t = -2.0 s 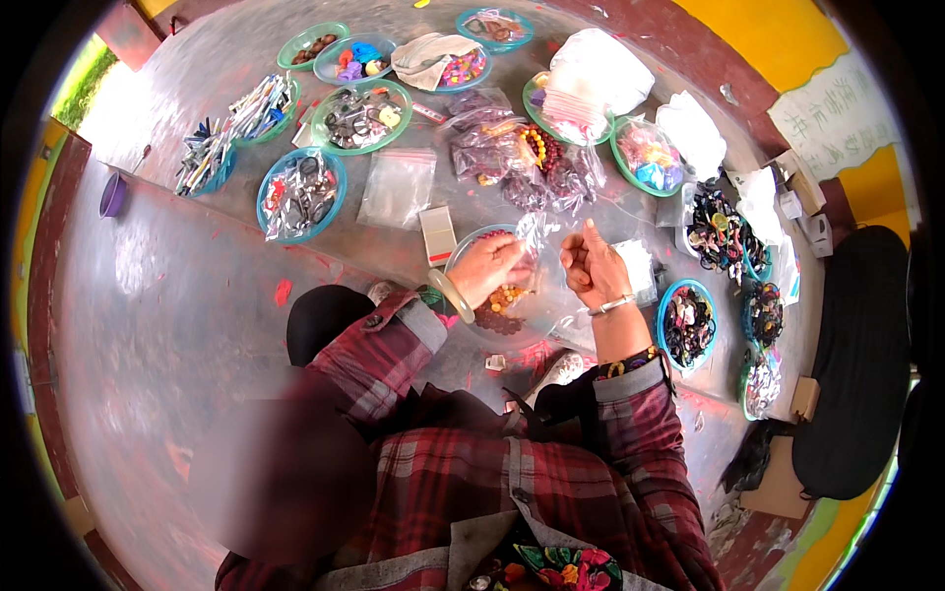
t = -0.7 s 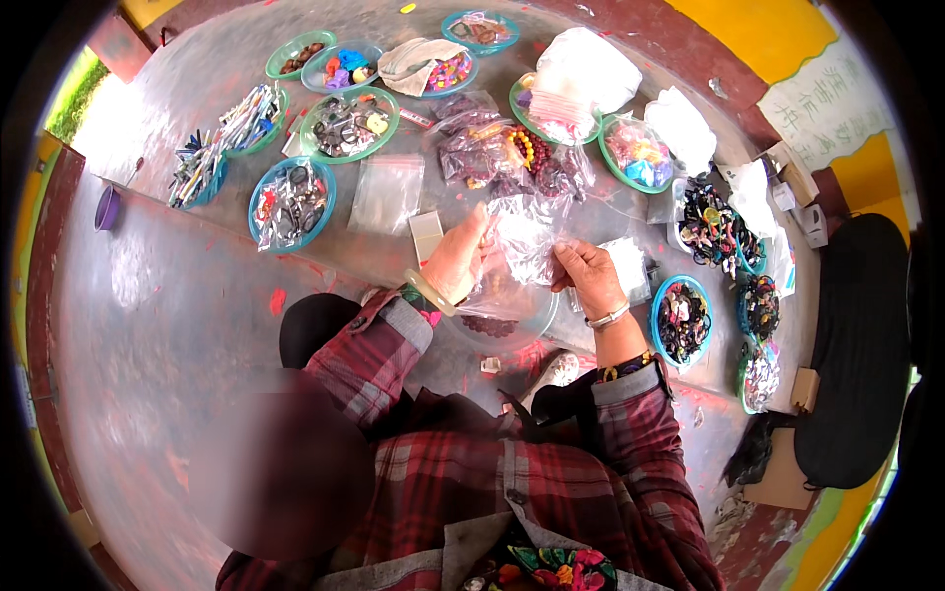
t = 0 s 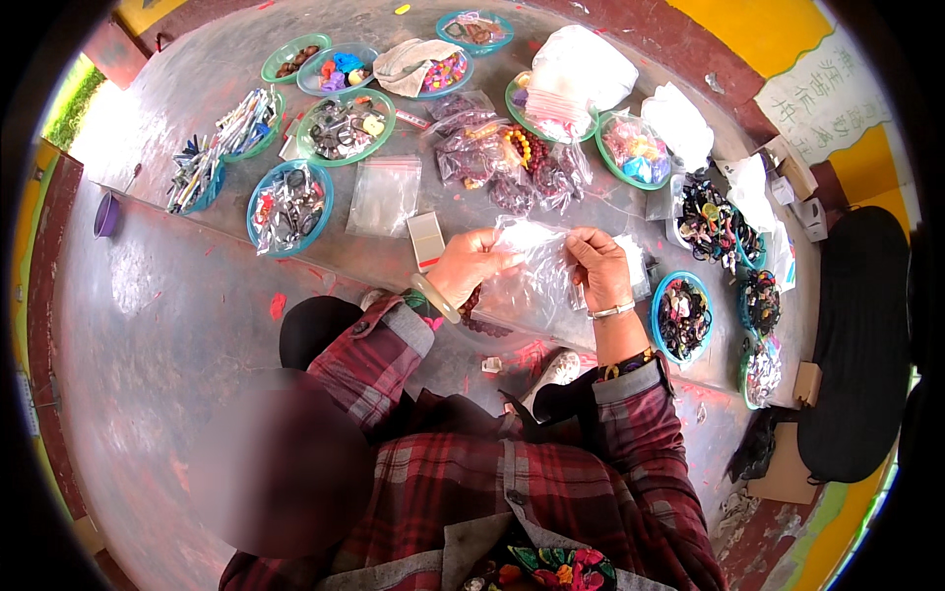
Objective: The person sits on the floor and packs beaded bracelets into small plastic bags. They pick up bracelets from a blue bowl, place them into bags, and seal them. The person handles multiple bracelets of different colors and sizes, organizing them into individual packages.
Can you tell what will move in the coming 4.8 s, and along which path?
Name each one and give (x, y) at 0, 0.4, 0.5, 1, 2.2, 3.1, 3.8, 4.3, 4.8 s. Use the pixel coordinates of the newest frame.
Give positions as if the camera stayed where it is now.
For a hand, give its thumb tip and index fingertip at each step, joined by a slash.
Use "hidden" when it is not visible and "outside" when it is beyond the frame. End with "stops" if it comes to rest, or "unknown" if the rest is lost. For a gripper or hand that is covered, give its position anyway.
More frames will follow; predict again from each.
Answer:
clear plastic zip bag: (529, 269) (523, 265) (523, 265) (525, 255) (527, 294) (540, 247) (619, 267) (624, 257) (624, 257)
left hand: (515, 252)/(521, 247) (499, 237)/(508, 236) (498, 234)/(507, 235) (502, 230)/(511, 248) (524, 286)/(523, 275) (483, 224)/(486, 224) (492, 225)/(498, 229) (494, 237)/(498, 242) (492, 255)/(495, 255)
right hand: (571, 236)/(567, 241) (562, 242)/(559, 247) (562, 244)/(558, 248) (569, 238)/(569, 237) (546, 280)/(544, 269) (593, 227)/(596, 233) (657, 236)/(657, 244) (648, 238)/(657, 229) (503, 185)/(507, 161)

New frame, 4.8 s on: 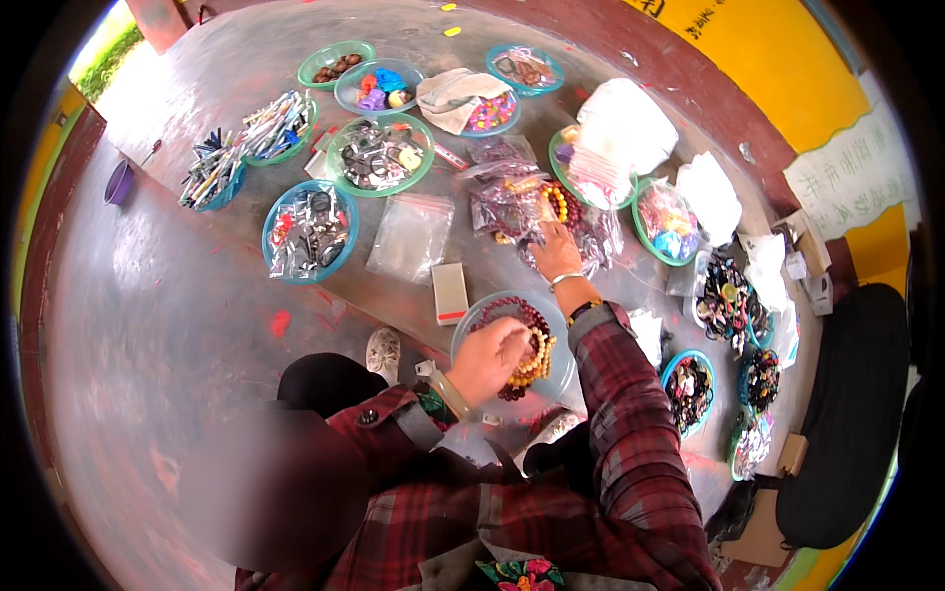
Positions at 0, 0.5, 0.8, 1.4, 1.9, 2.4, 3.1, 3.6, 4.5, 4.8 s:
clear plastic zip bag: (502, 152) (502, 152) (502, 152) (502, 152) (497, 180) (513, 308) (553, 378) (592, 383) (631, 352) (632, 350)
plastic bag with amber bracelet: (509, 199) (509, 199) (511, 205) (523, 220) (534, 234) stops
left hand: (524, 336)/(525, 334) (515, 363)/(519, 360) (515, 362)/(519, 360) (510, 371)/(514, 366) (513, 373)/(514, 367) (514, 353)/(511, 337) (534, 361)/(537, 355) (542, 366)/(546, 365) (511, 304)/(517, 312) (467, 243)/(472, 246)
right hand: (535, 246)/(543, 221) (508, 196)/(493, 162) (514, 214)/(510, 197) (491, 188)/(487, 176) (507, 198)/(501, 195) (594, 301)/(571, 296) (590, 357)/(606, 314) (633, 345)/(626, 351) (668, 327)/(665, 336) (681, 322)/(695, 309)

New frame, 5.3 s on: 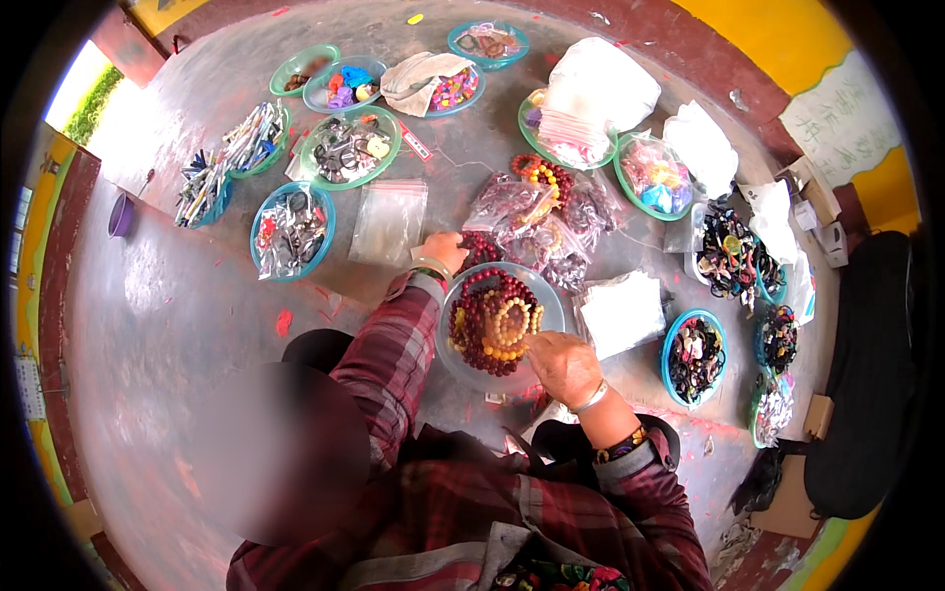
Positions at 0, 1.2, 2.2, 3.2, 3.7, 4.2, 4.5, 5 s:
clear plastic zip bag: hidden (499, 212) (521, 212) (523, 328) (494, 361) (505, 365) (517, 375) (550, 360)
bunch of dark red bead bracelets: (478, 247) (500, 314) hidden hidden hidden hidden hidden hidden
left hand: (465, 250)/(458, 241) (517, 328)/(510, 318) (491, 195)/(489, 198) (480, 280)/(478, 291) (488, 310)/(488, 297) (510, 315)/(509, 312) (520, 300)/(523, 297) (517, 312)/(511, 310)
right hand: (532, 354)/(536, 350) (557, 320)/(560, 316) (545, 325)/(549, 321) (565, 298)/(559, 301) (520, 329)/(514, 314) (531, 317)/(531, 312) (537, 316)/(539, 305) (607, 282)/(604, 283)

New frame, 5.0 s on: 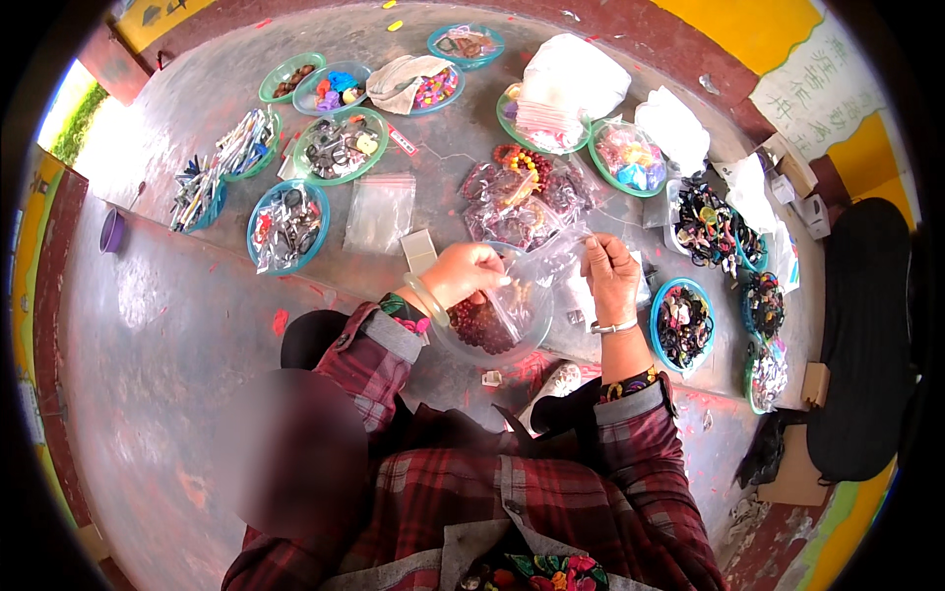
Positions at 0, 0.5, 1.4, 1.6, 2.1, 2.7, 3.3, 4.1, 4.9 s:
clear plastic zip bag: (539, 276) (544, 257) (553, 240) (550, 240) (573, 251) (612, 283) (588, 282) stops
clear plastic zip bag: hidden hidden hidden hidden hidden (545, 236) (522, 222) (503, 221) (508, 288)
left hand: (506, 277)/(501, 276) (483, 222)/(488, 230) (498, 237)/(505, 240) (495, 233)/(503, 237) (500, 228)/(507, 237) (488, 210)/(499, 220) (460, 196)/(474, 204) (463, 198)/(476, 204) (500, 280)/(501, 277)
right hand: (588, 243)/(585, 244) (605, 238)/(593, 241) (609, 231)/(598, 245) (600, 234)/(590, 246) (619, 237)/(611, 246) (653, 271)/(657, 276) (534, 232)/(547, 243) (568, 221)/(559, 215) (538, 276)/(535, 281)

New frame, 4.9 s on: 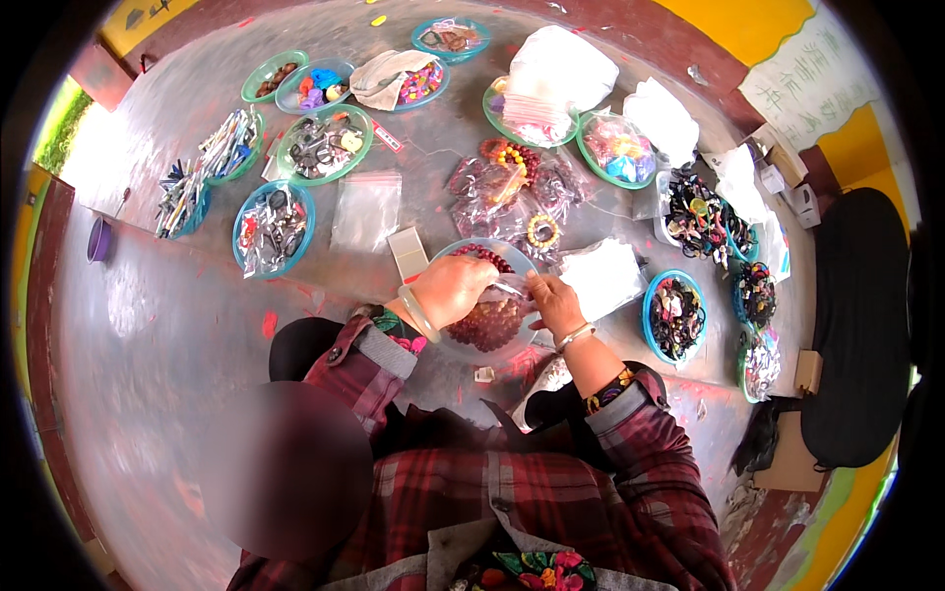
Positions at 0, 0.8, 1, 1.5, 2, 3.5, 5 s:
clear plastic zip bag: (505, 300) (485, 300) (488, 290) (520, 259) (516, 251) (603, 277) (579, 289)
left hand: (490, 279)/(492, 276) (497, 267)/(495, 263) (494, 250)/(493, 244) (477, 229)/(487, 237) (464, 217)/(467, 230) (491, 215)/(502, 229) (412, 190)/(432, 200)
right hand: (529, 273)/(525, 278) (511, 285)/(516, 278) (519, 279)/(522, 275) (599, 234)/(580, 242) (598, 232)/(584, 247) (642, 251)/(642, 264) (509, 254)/(508, 248)

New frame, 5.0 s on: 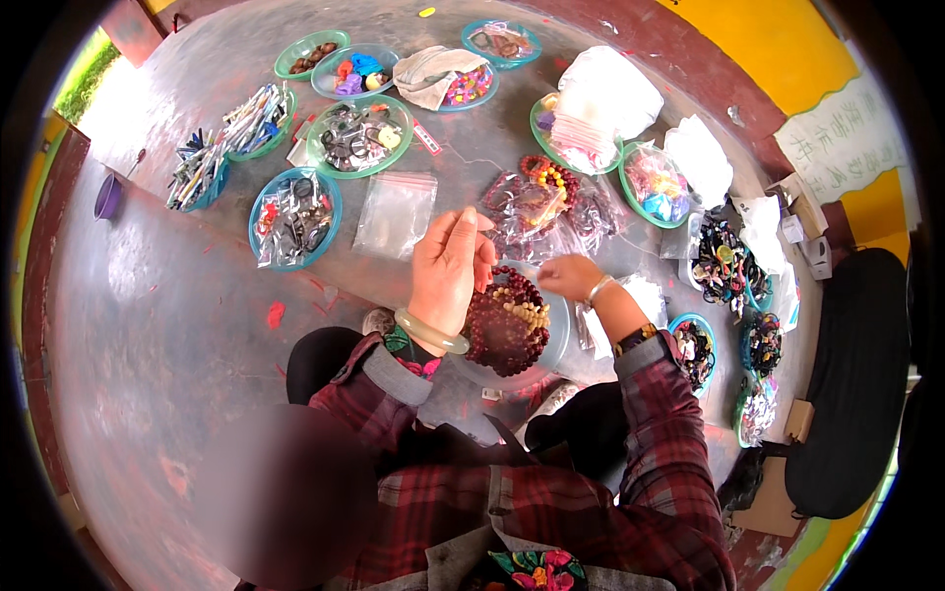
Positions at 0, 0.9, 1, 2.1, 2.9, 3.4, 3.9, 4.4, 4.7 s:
clear plastic zip bag: (543, 244) (550, 255) (546, 262) (583, 284) (534, 304) (538, 313) (558, 312) (552, 315) (566, 314)
left hand: (471, 216)/(489, 228) (495, 238)/(501, 238) (496, 258)/(495, 234) (538, 267)/(544, 258) (523, 297)/(531, 287) (523, 285)/(521, 289) (544, 303)/(546, 297) stops
right hand: (543, 282)/(542, 275) (578, 235)/(571, 236) (589, 255)/(579, 255) (639, 295)/(627, 281) (560, 299)/(552, 292) (571, 292)/(564, 294) (563, 315)/(572, 280) (588, 298)/(585, 293) (608, 287)/(604, 286)

